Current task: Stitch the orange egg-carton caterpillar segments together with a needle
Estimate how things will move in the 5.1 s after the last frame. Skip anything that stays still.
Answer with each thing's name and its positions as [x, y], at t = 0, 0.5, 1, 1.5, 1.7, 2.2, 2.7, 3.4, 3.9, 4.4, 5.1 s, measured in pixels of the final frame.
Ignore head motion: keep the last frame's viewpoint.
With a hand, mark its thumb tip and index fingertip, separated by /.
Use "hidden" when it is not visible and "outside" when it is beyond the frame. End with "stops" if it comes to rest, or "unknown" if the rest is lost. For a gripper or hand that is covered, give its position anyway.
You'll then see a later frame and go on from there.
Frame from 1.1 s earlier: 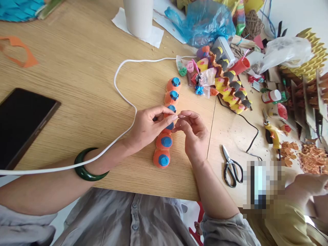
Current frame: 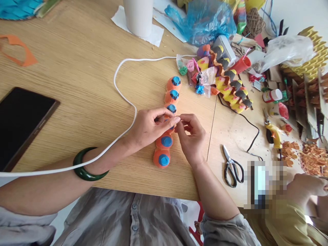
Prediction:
right hand: [177, 120]/[175, 121] [177, 120]/[173, 118] [178, 119]/[178, 117] [178, 120]/[177, 119] [179, 118]/[180, 118] [178, 118]/[179, 119] [178, 117]/[179, 119] [179, 117]/[180, 119] [183, 117]/[182, 113] [184, 119]/[177, 116] [179, 119]/[178, 121]

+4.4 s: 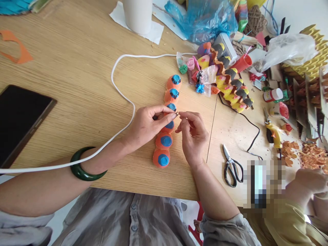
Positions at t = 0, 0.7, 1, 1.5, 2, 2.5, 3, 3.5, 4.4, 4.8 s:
small black clay strip: [177, 113] [178, 116] [179, 117] [178, 116] [178, 116] [178, 115] [177, 117] [172, 112] stops
left hand: [178, 115]/[177, 117] [178, 117]/[178, 118] [180, 116]/[179, 120] [179, 116]/[178, 119] [179, 116]/[177, 118] [178, 114]/[176, 117] [176, 110]/[174, 117] [165, 105]/[170, 101] [165, 114]/[173, 103] [163, 114]/[172, 102]
right hand: [184, 118]/[177, 115] [179, 119]/[177, 120] [181, 116]/[180, 120] [179, 117]/[179, 117] [178, 118]/[178, 121] [180, 116]/[179, 115] [178, 117]/[178, 119] [173, 113]/[172, 115] [171, 112]/[171, 115] [170, 112]/[170, 114]

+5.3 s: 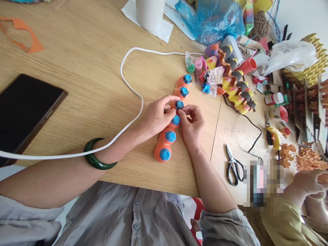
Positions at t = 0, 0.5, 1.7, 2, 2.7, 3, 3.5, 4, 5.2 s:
orange egg-carton caterpillar with blue spots: [176, 113] [176, 113] [176, 114] [176, 114] [177, 108] [180, 104] stops
small black clay strip: [179, 109] [181, 109] [180, 110] [179, 102] stops
left hand: [172, 112]/[181, 101] [174, 111]/[180, 100] [173, 111]/[181, 101] [174, 111]/[181, 101] [176, 106]/[180, 95] [174, 89]/[178, 83] [190, 82]/[203, 95] [194, 114]/[188, 118] [193, 112]/[185, 118]
right hand: [179, 109]/[182, 111] [182, 109]/[183, 111] [179, 108]/[183, 111] [186, 107]/[186, 110] [190, 111]/[189, 111] [191, 112]/[189, 111] [182, 120]/[186, 109] [187, 120]/[190, 113] [187, 119]/[189, 116]

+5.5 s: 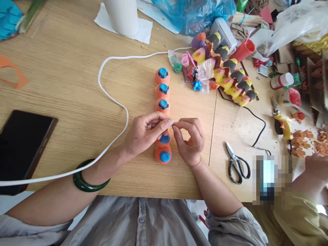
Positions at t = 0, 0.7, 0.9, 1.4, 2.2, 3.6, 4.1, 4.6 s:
small black clay strip: [173, 124] [171, 124] [173, 124] [178, 120] [180, 121] hidden hidden hidden
black clay lump: hidden hidden hidden hidden [147, 112] [151, 113] [146, 116] [150, 121]
left hand: [176, 121]/[171, 128] [173, 119]/[169, 128] [176, 122]/[170, 128] [162, 108]/[165, 108] [152, 106]/[151, 112] [165, 118]/[169, 106] [161, 112]/[165, 109] [166, 117]/[170, 116]
right hand: [174, 126]/[173, 127] [173, 127]/[172, 125] [173, 126]/[171, 126] [179, 120]/[176, 118] [183, 116]/[179, 125] [179, 118]/[177, 121] [188, 114]/[183, 126] [183, 115]/[180, 125]

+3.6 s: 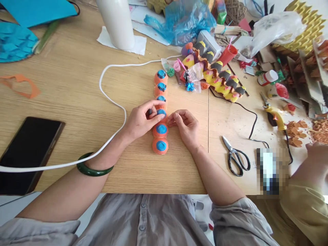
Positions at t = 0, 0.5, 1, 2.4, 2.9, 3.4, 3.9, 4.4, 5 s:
black clay lump: [149, 112] [145, 114] [149, 118] [150, 121] stops
left hand: [162, 115]/[165, 105] [158, 109]/[162, 107] [163, 114]/[166, 113] [168, 117]/[168, 121] [168, 117]/[168, 120] [168, 117]/[168, 120] [165, 113]/[168, 116] [161, 110]/[168, 102] [170, 120]/[171, 118]
right hand: [174, 112]/[173, 117] [181, 108]/[179, 121] [178, 110]/[177, 121] [169, 121]/[170, 120] [171, 119]/[171, 118] [170, 120]/[170, 115] [171, 119]/[171, 120] [173, 118]/[171, 121] [172, 117]/[171, 123]

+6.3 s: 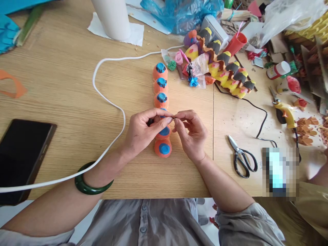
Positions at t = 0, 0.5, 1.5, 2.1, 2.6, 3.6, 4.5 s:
small black clay strip: [173, 118] [173, 117] [170, 116] [173, 116] [172, 116] [170, 115] [167, 109]
black clay lump: [151, 122] [151, 122] [148, 120] [147, 121] [148, 121] [146, 116] hidden
left hand: [172, 119]/[173, 118] [172, 118]/[173, 120] [168, 114]/[169, 119] [167, 111]/[170, 116] [170, 115]/[170, 114] [162, 112]/[167, 104] [161, 119]/[166, 110]

